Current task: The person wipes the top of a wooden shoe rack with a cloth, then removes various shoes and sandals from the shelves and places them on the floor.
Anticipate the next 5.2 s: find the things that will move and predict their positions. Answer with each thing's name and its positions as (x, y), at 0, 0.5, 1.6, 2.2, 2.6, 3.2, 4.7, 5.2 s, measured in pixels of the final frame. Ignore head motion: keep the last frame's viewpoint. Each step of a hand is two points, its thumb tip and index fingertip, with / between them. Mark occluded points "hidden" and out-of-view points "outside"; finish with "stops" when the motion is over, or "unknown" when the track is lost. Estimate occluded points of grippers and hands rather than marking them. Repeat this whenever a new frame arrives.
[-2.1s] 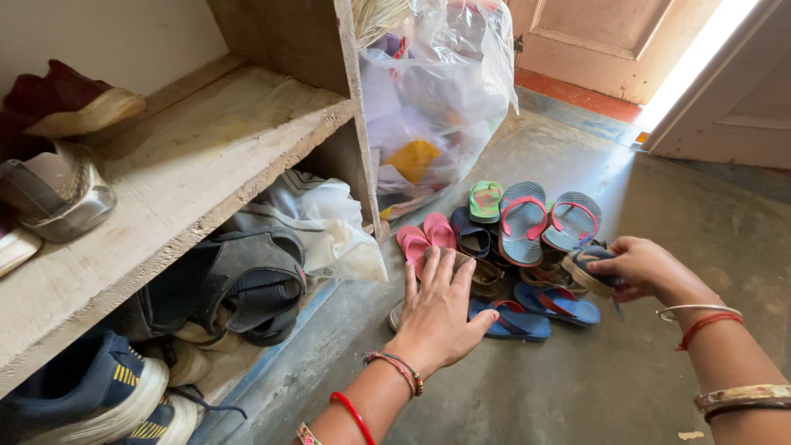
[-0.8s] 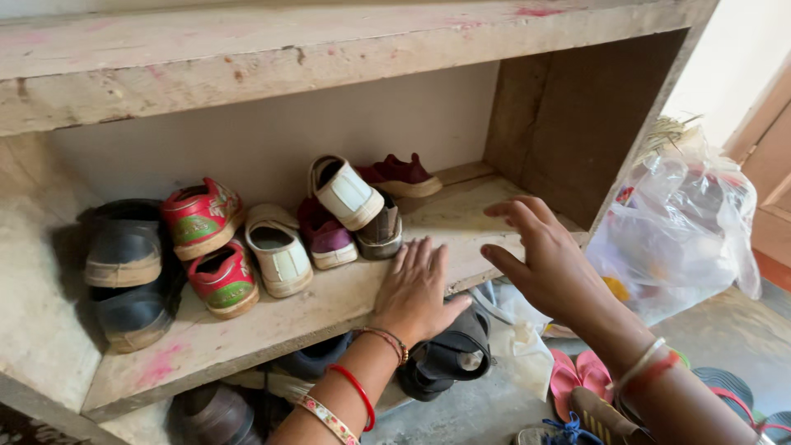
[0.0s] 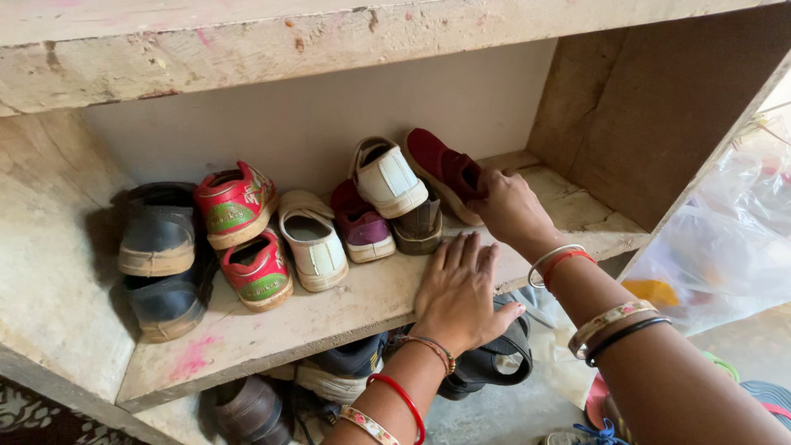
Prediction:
maroon shoe: (442, 171) (606, 236) outside stops
white strap shoe: (387, 177) (387, 177) (387, 177) (387, 177) (387, 177) (368, 172) (701, 441) (694, 441)
left hand: (520, 308)/(488, 237) (524, 304)/(499, 242) outside (636, 375)/(625, 295) (511, 318)/(488, 243) (511, 314)/(484, 241) (630, 417)/(617, 331) (648, 429)/(629, 341)
right hand: (470, 200)/(483, 183) (652, 290)/(658, 288) outside (725, 376)/(726, 347) (487, 260)/(496, 215) (381, 211)/(378, 149) outside (698, 432)/(737, 401)

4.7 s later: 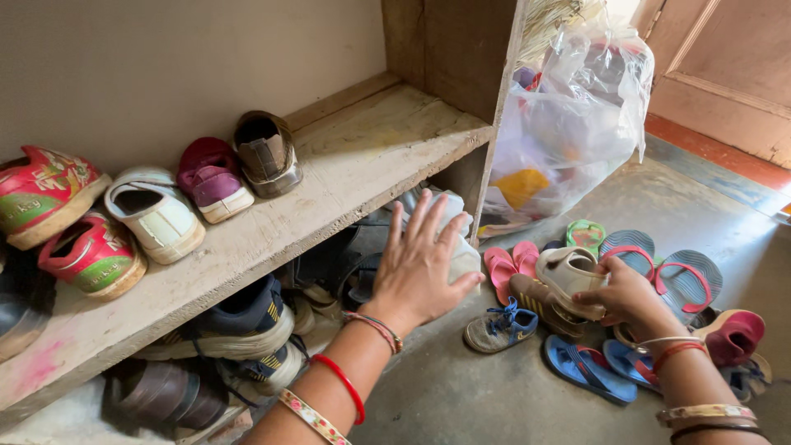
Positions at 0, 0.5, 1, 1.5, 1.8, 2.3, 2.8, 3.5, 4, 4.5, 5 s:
brown shoe with yellow stripes: (267, 153) (267, 153) (267, 153) (267, 153) (258, 140) (377, 115) (600, 247) hidden hidden hidden hidden
maroon shoe: (214, 179) (214, 179) (214, 179) (214, 179) (214, 179) (214, 179) (214, 179) (214, 179) (214, 179) (199, 169) (246, 136)
left hand: (478, 277)/(459, 209) (491, 282)/(470, 215) (412, 245)/(380, 179) (350, 241)/(304, 173) (349, 240)/(301, 173) (358, 244)/(317, 181) (382, 246)/(349, 182) (405, 255)/(367, 174) (339, 239)/(307, 188) (343, 241)/(286, 176) (342, 252)/(297, 191)
right hand: (574, 298)/(595, 273) (563, 273)/(589, 239) (457, 219)/(469, 181) (238, 171)/(223, 107) (257, 166)/(263, 126) (398, 146)/(414, 118) (621, 258)/(629, 239) (528, 214)/(536, 193) (240, 206)/(238, 167) (199, 208)/(195, 154) (260, 174)/(269, 134)

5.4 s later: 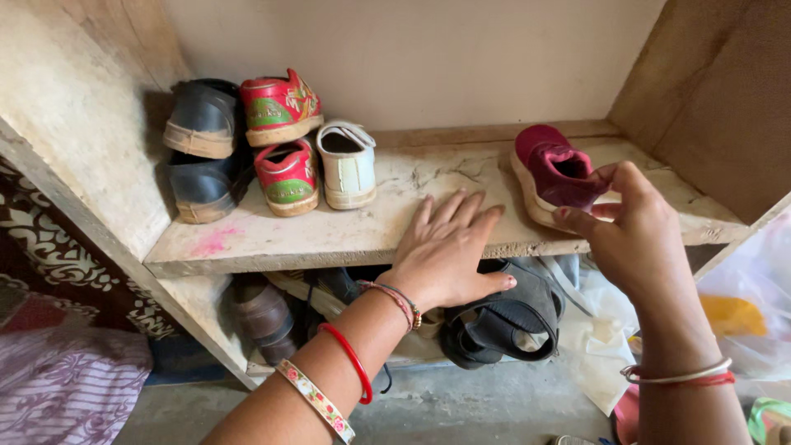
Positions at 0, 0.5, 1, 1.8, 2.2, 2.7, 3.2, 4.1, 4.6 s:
maroon shoe: (556, 176) (568, 188) (647, 225) (784, 400) (718, 406) stops
white strap shoe: (346, 164) (346, 164) (346, 164) (346, 164) (346, 164) (346, 164) (363, 157) outside outside
left hand: (509, 285)/(495, 205) (506, 292)/(498, 209) (513, 288)/(497, 218) (639, 397)/(640, 309) (608, 369)/(612, 284) (479, 260)/(457, 200) (452, 279)/(421, 204) (551, 357)/(544, 269) outside/(640, 359)
right hand: (559, 212)/(589, 186) (594, 233)/(620, 212) (703, 264)/(730, 233) outside outside (479, 239)/(490, 207) (347, 199)/(364, 145) outside outside

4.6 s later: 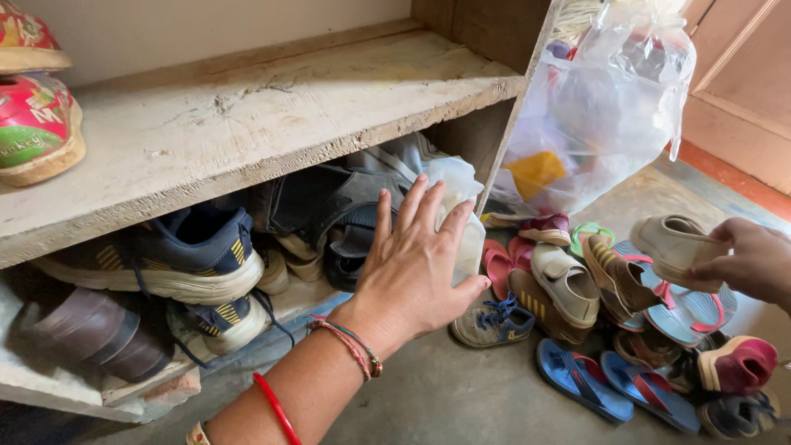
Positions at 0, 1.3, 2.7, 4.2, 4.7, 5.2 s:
white strap shoe: (679, 251) hidden hidden (742, 361) stops
red and green patterned shoe: (27, 40) (27, 40) (58, 9) (487, 66) (534, 92) (549, 99)
left hand: (485, 285)/(462, 200) (242, 206)/(161, 105) (173, 243)/(75, 146) (220, 242)/(192, 162) outside/(431, 421) outside
right hand: (690, 273)/(713, 249) (225, 119)/(222, 59) outside (662, 185)/(679, 96) outside outside

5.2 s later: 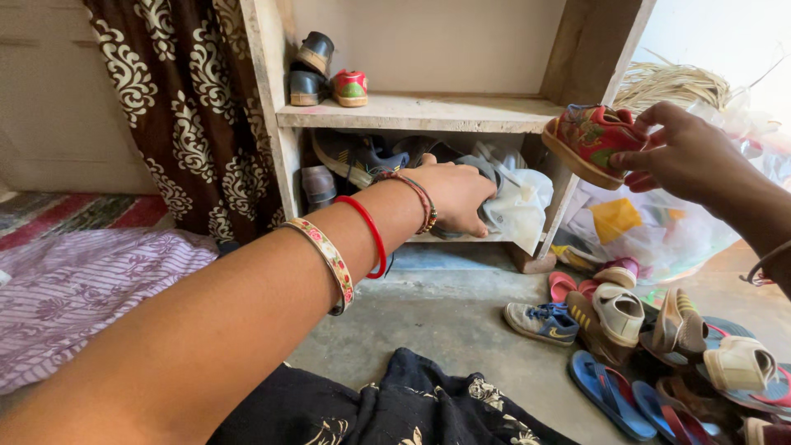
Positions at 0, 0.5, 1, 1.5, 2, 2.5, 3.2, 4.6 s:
red and green patterned shoe: (593, 145) (587, 154) (598, 160) (594, 189) (648, 282) (754, 340) hidden hidden
left hand: (480, 238)/(485, 202) (452, 254)/(456, 216) (454, 271)/(461, 230) (479, 288)/(487, 246) (540, 310)/(547, 278) (566, 315)/(572, 289) (555, 241)/(557, 198) (398, 165)/(381, 114)
right hand: (617, 162)/(631, 137) (613, 172)/(630, 146) (630, 179)/(645, 151) (622, 206)/(636, 183) (675, 288)/(684, 279) (769, 350)/(789, 347) (589, 219)/(603, 198) (365, 103)/(378, 85)

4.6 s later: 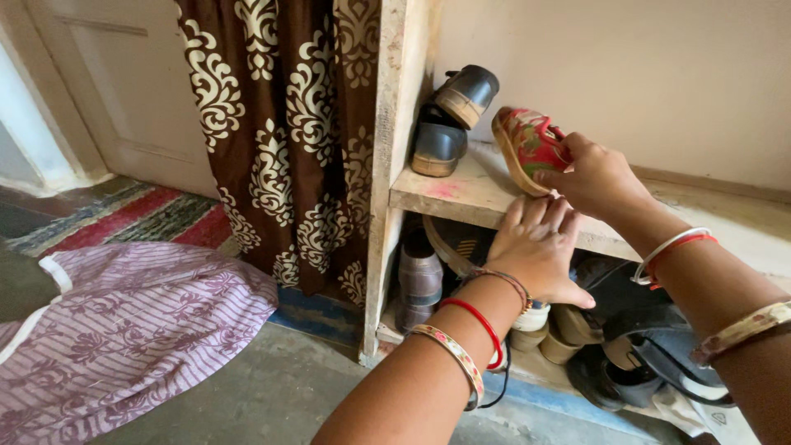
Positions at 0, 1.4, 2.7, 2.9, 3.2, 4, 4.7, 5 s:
red and green patterned shoe: (531, 150) outside hidden hidden hidden outside stops
black shoe with tan sole: (466, 95) (466, 95) (457, 97) (470, 107) (521, 128) outside outside outside
left hand: (585, 305)/(571, 207) outside (527, 277)/(519, 192) (523, 280)/(516, 198) (526, 277)/(520, 193) (713, 371)/(697, 260) outside outside/(778, 372)
right hand: (539, 177)/(563, 149) outside (459, 119)/(485, 66) (471, 129)/(496, 89) (519, 142)/(543, 113) outside outside outside

